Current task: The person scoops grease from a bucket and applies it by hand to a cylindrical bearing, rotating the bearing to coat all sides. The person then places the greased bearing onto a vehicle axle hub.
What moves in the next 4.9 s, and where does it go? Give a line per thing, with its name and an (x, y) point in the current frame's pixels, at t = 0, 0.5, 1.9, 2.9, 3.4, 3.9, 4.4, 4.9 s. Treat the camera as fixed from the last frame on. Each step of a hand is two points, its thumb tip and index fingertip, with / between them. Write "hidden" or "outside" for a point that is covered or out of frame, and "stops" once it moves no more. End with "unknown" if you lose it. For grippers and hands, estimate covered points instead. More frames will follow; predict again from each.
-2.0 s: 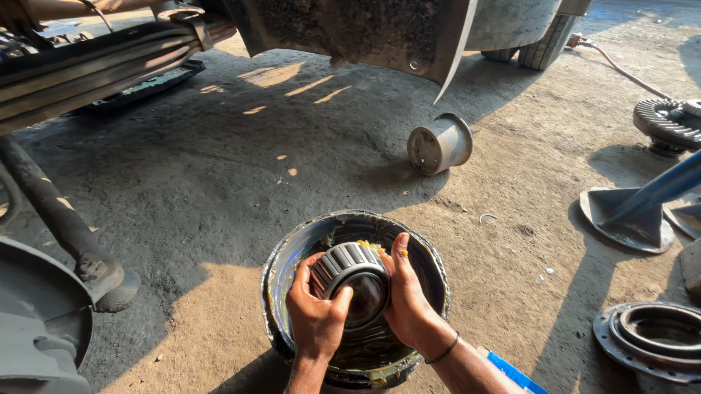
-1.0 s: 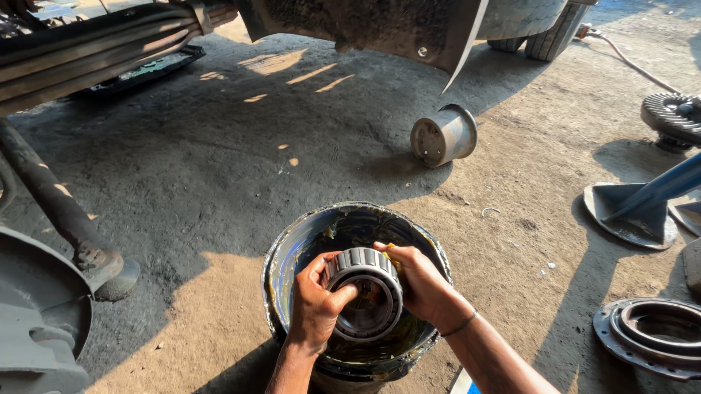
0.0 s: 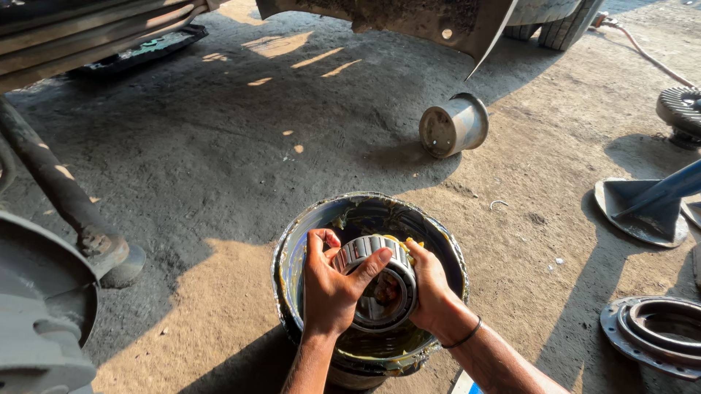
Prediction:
steel tapered roller bearing: (375, 282) (383, 280) (376, 289) (376, 288) (379, 286) (387, 289) (381, 284) (378, 282)
left hand: (385, 254)/(341, 244) (397, 282)/(348, 243) (402, 280)/(347, 241) (395, 282)/(344, 236) (411, 289)/(349, 232) (405, 286)/(351, 247) (392, 269)/(340, 239) (384, 269)/(338, 243)
right hand: (409, 238)/(374, 249) (432, 215)/(383, 211) (407, 237)/(384, 241) (402, 242)/(394, 254) (408, 240)/(396, 251) (431, 218)/(383, 245) (412, 232)/(382, 249) (436, 208)/(367, 234)

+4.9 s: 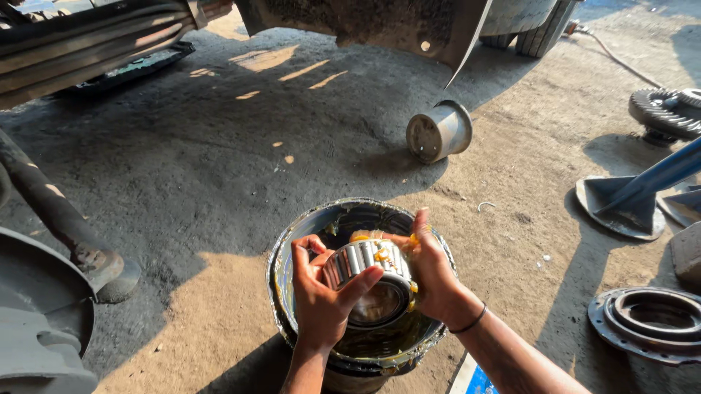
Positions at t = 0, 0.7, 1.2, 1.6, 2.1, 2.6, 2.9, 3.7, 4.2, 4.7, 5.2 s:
steel tapered roller bearing: (369, 283) (363, 268) (369, 275) (373, 274) (363, 271) (372, 279) (380, 291) (339, 261) (350, 273) (372, 282) (373, 282)
left hand: (374, 269)/(329, 248) (349, 255)/(315, 248) (349, 252)/(320, 248) (358, 253)/(329, 249) (377, 261)/(319, 235) (382, 265)/(329, 241) (404, 293)/(342, 234) (321, 238)/(297, 232) (351, 254)/(306, 234) (350, 259)/(328, 240) (364, 254)/(332, 237)
right hand: (422, 209)/(358, 238) (408, 244)/(371, 245) (407, 242)/(379, 248) (411, 242)/(380, 247) (433, 213)/(392, 217) (416, 221)/(378, 236) (397, 234)/(363, 231) (402, 239)/(382, 293) (417, 215)/(353, 240) (400, 229)/(372, 251) (407, 241)/(378, 246)

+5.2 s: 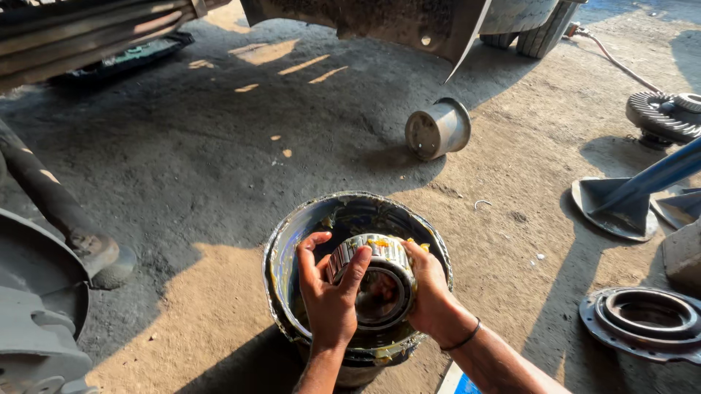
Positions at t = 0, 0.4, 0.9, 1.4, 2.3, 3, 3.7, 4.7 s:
steel tapered roller bearing: (371, 281) (371, 282) (362, 269) (373, 279) (342, 261) (360, 273) (365, 288) (367, 292)
left hand: (364, 253)/(332, 236) (358, 262)/(330, 241) (366, 264)/(314, 242) (387, 279)/(329, 231) (315, 238)/(295, 237) (344, 250)/(314, 232) (380, 269)/(332, 230) (391, 292)/(334, 231)
right hand: (405, 242)/(377, 246) (420, 221)/(366, 248) (430, 239)/(381, 241) (422, 213)/(375, 217) (391, 230)/(384, 255) (425, 219)/(388, 242) (388, 239)/(381, 253) (395, 239)/(366, 228)

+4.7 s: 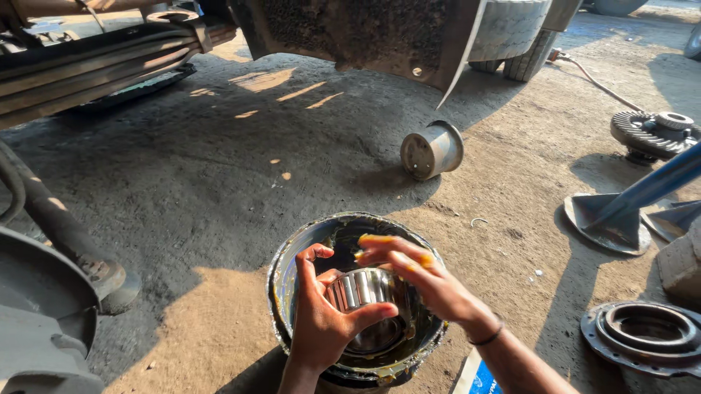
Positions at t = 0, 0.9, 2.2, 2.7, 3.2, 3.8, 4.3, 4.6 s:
steel tapered roller bearing: (367, 309) (338, 287) (346, 283) (361, 286) (360, 292) stops
left hand: (390, 308)/(333, 248) (337, 263)/(290, 251) (328, 266)/(296, 253) (326, 262)/(313, 256) (338, 264)/(314, 261) (346, 272)/(319, 256) (346, 272)/(312, 250) (356, 268)/(318, 248)
right hand: (393, 255)/(365, 244) (358, 300)/(375, 255) (447, 223)/(384, 226) (386, 245)/(357, 256) (396, 258)/(369, 269) (410, 247)/(360, 264) (390, 242)/(370, 258) (396, 248)/(366, 266)

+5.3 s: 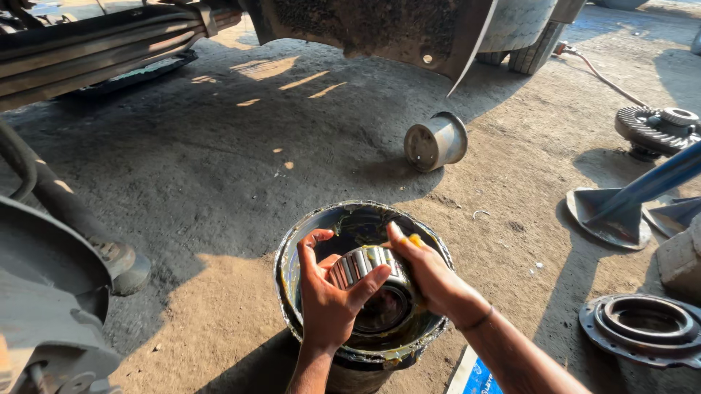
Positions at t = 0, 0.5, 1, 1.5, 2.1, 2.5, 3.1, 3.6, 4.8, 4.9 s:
steel tapered roller bearing: (370, 289) (367, 289) (331, 270) (294, 274) (342, 245) (358, 242) (393, 252) (380, 289) (375, 269) (373, 263)
left hand: (383, 270)/(334, 232) (374, 268)/(328, 240) (293, 252)/(285, 241) (263, 258)/(247, 248) (308, 237)/(318, 228) (329, 233)/(333, 223) (394, 245)/(383, 237) (393, 267)/(382, 258) (368, 264)/(357, 247) (361, 261)/(350, 240)
right hand: (395, 223)/(372, 250) (405, 234)/(369, 243) (388, 294)/(389, 294) (373, 325)/(382, 319) (418, 222)/(391, 245) (456, 232)/(407, 244) (413, 244)/(386, 239) (402, 236)/(379, 254) (484, 185)/(418, 181) (458, 206)/(412, 209)

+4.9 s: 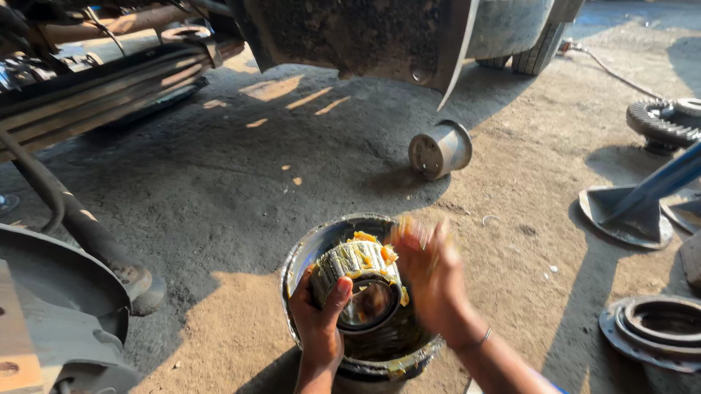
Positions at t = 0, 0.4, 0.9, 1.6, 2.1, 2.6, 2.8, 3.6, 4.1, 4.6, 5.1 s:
steel tapered roller bearing: (357, 286) (360, 286) (352, 282) (371, 294) (372, 294) (370, 294) (374, 297) (374, 296) (375, 304) stops
left hand: (344, 285)/(336, 263) (349, 282)/(342, 265) (329, 277)/(331, 266) (377, 299)/(361, 272) (371, 290)/(366, 278) (358, 275)/(358, 269) (365, 279)/(362, 275) (370, 289)/(364, 276) (375, 296)/(369, 284) (382, 295)/(374, 285) (388, 306)/(373, 284)
right hand: (441, 225)/(399, 228) (415, 254)/(373, 260) (473, 210)/(425, 220) (436, 224)/(385, 237) (390, 249)/(388, 275) (396, 252)/(376, 264) (399, 254)/(376, 266) (416, 231)/(365, 248) (393, 257)/(390, 274) (406, 263)/(385, 268) (419, 238)/(370, 254)

